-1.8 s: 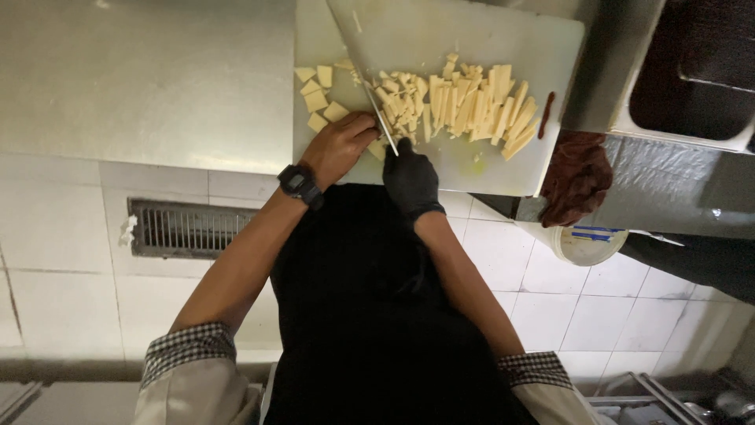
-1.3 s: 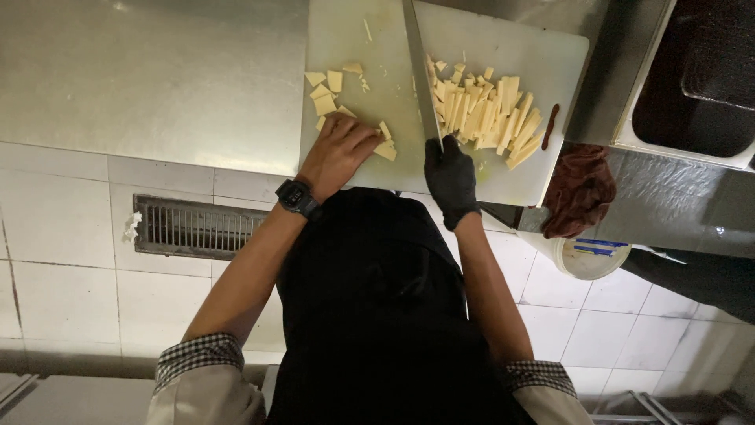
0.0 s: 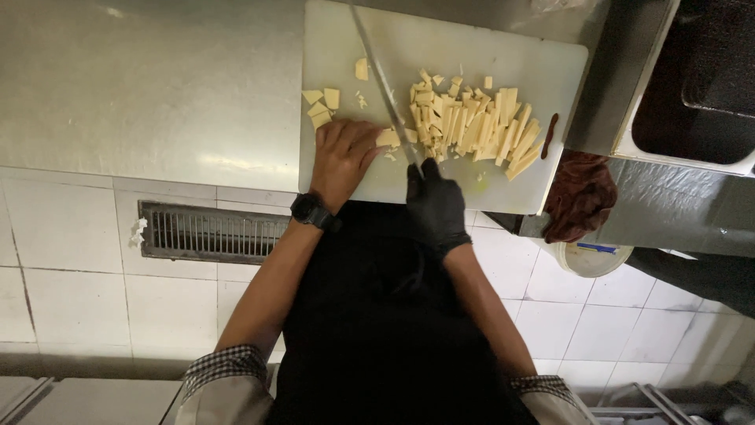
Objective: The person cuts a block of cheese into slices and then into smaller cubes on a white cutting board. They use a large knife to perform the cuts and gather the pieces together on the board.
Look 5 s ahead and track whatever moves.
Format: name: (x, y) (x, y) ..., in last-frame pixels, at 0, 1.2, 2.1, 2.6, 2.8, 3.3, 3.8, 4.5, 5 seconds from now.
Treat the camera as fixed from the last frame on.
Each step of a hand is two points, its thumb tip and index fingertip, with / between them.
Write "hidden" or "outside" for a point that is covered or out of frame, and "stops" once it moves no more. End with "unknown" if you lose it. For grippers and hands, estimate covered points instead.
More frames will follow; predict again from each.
large kitchen knife: (388, 100) (375, 118) (379, 134) (414, 132) (421, 116) (405, 122) (390, 113) (402, 108) (388, 105)
left hand: (384, 145)/(382, 133) (378, 140)/(373, 141) (365, 149)/(357, 135) (386, 130)/(389, 131) (393, 140)/(393, 142) (396, 139)/(393, 141) (354, 152)/(348, 122) (383, 155)/(383, 134) (385, 150)/(386, 137)
right hand: (411, 167)/(421, 167) (401, 171)/(412, 173) (405, 191)/(418, 192) (430, 193)/(442, 192) (434, 189)/(446, 189) (425, 190)/(437, 192) (416, 181)/(429, 182) (418, 178)/(432, 178) (412, 179)/(423, 182)

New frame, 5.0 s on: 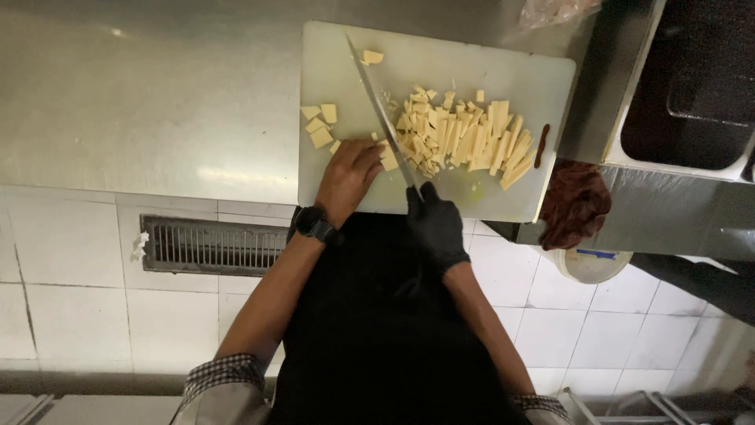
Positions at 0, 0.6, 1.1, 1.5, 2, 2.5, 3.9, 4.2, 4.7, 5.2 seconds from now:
large kitchen knife: (385, 120) (382, 137) (376, 136) (382, 122) (395, 133) (386, 133) (372, 142) (365, 135) (360, 143) (357, 136)
left hand: (382, 164)/(383, 151) (384, 163)/(383, 157) (382, 163)/(380, 160) (342, 146)/(336, 135) (352, 151)/(334, 121) (373, 167)/(371, 144) (368, 163)/(364, 168) (364, 163)/(363, 167) stops
right hand: (409, 191)/(420, 193) (407, 189)/(421, 189) (403, 189)/(418, 189) (401, 188)/(415, 187) (414, 190)/(426, 191) (406, 192)/(419, 192) (393, 192)/(407, 190) (388, 188)/(403, 187) (384, 189)/(398, 190) (384, 186)/(398, 183)

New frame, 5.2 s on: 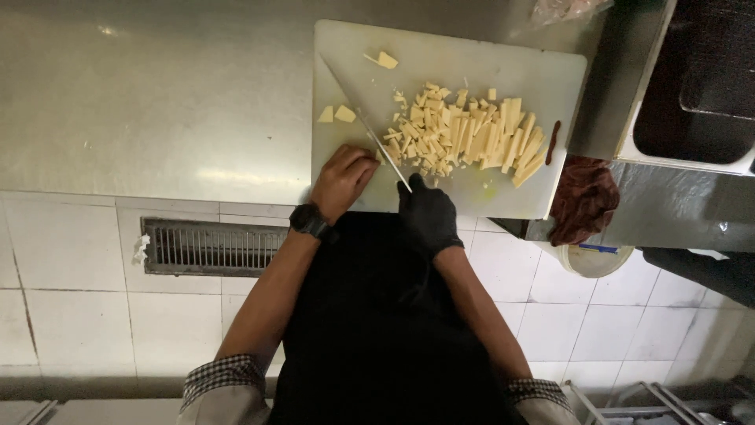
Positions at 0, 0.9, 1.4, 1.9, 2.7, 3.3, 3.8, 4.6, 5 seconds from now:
large kitchen knife: (370, 132) (382, 147) (390, 122) (377, 134) (372, 137) (376, 134) (427, 152) (387, 133) (456, 160)
small wedge of cheese: (387, 60) (387, 60) (387, 60) (387, 60) (387, 60) (387, 60) (371, 44) hidden hidden
left hand: (378, 159)/(377, 164) (336, 118)/(332, 110) (375, 150)/(371, 143) (338, 119)/(337, 113) (376, 149)/(375, 145) (354, 87)/(360, 79) (380, 58)/(385, 47) (377, 129)/(373, 125) (412, 128)/(408, 126)
right hand: (400, 183)/(412, 179) (409, 199)/(421, 198) (413, 189)/(429, 188) (404, 185)/(417, 185) (400, 188)/(414, 188) (402, 194)/(416, 189) (443, 211)/(453, 220) (406, 183)/(418, 183) (465, 204)/(476, 201)

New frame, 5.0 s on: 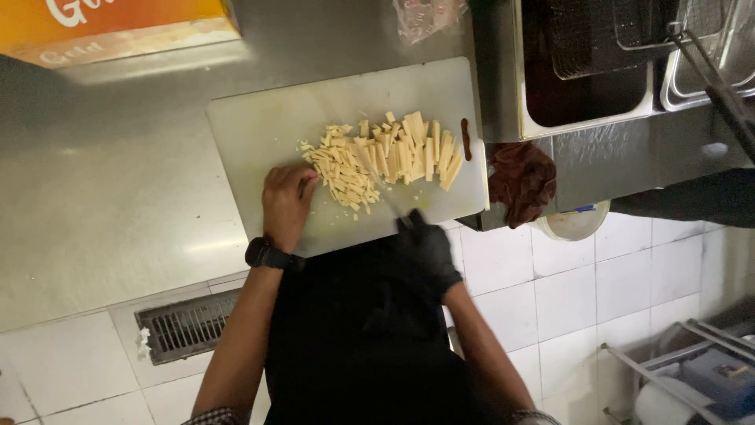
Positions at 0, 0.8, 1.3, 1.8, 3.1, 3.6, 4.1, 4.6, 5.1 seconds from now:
large kitchen knife: (380, 187) (460, 136) (430, 143) (434, 153) (419, 158) (394, 167) (402, 160) (385, 162) (424, 151)
left hand: (316, 177)/(312, 176) (469, 181)/(452, 138) (455, 143)/(446, 125) (394, 124)/(391, 104) (409, 105)/(386, 79) (394, 81)/(362, 65) (378, 75)/(353, 59) (360, 85)/(329, 71) (434, 73)/(403, 50)
right hand: (400, 225)/(412, 218) (488, 193)/(495, 195) (467, 183)/(472, 176) (477, 193)/(485, 190) (456, 189)/(464, 184) (438, 193)/(441, 181) (446, 187)/(453, 176) (427, 183)/(432, 172) (466, 169)/(471, 155)

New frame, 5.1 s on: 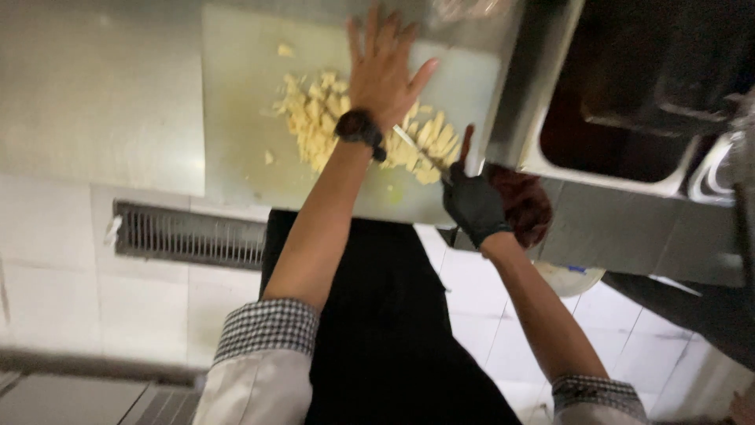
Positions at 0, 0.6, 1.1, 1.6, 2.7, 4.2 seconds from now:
large kitchen knife: (406, 138) (399, 132) (418, 130) (429, 114) (429, 114) (422, 159)
pile of cut cheese: (354, 128) (354, 128) (354, 128) (354, 128) (354, 128) (372, 137)
left hand: (438, 54)/(416, 16) (435, 61)/(414, 27) (468, 48)/(444, 3) (479, 43)/outside (393, 7)/outside (443, 16)/(438, 11)
right hand: (446, 176)/(458, 164) (432, 180)/(441, 176) (445, 169)/(458, 144) (452, 163)/(471, 128) (446, 167)/(459, 157) (397, 224)/(405, 223)

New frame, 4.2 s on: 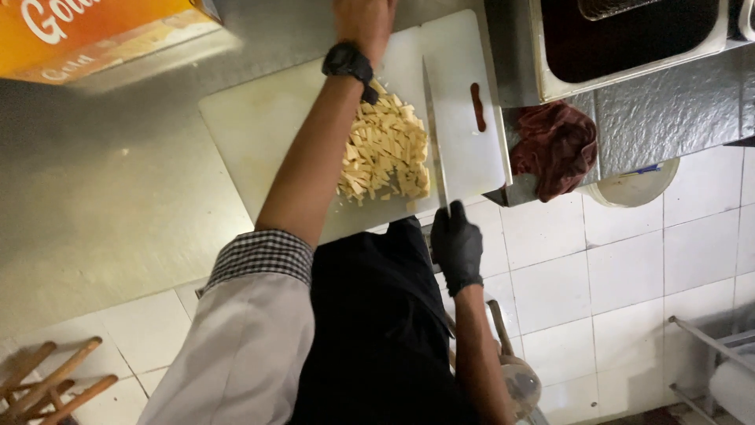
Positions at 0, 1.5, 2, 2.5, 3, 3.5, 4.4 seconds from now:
large kitchen knife: (436, 142) (436, 205) (412, 198) (424, 115) (444, 108) (435, 140) (393, 134)
pile of cut cheese: (383, 146) (334, 150) (364, 153) (383, 135) (321, 152) (303, 124) (195, 177)
left hand: (395, 4)/(389, 3) (365, 135)/(359, 94) (396, 123)/(398, 82) (378, 175)/(336, 133) (392, 197)/(353, 148) (372, 182)/(343, 131) (354, 202)/(314, 156)
right hand: (442, 212)/(449, 207) (489, 227)/(501, 222) (464, 209)/(479, 206) (468, 172)/(466, 153) (460, 174)/(467, 160) (418, 215)/(428, 206) (370, 214)/(384, 198)

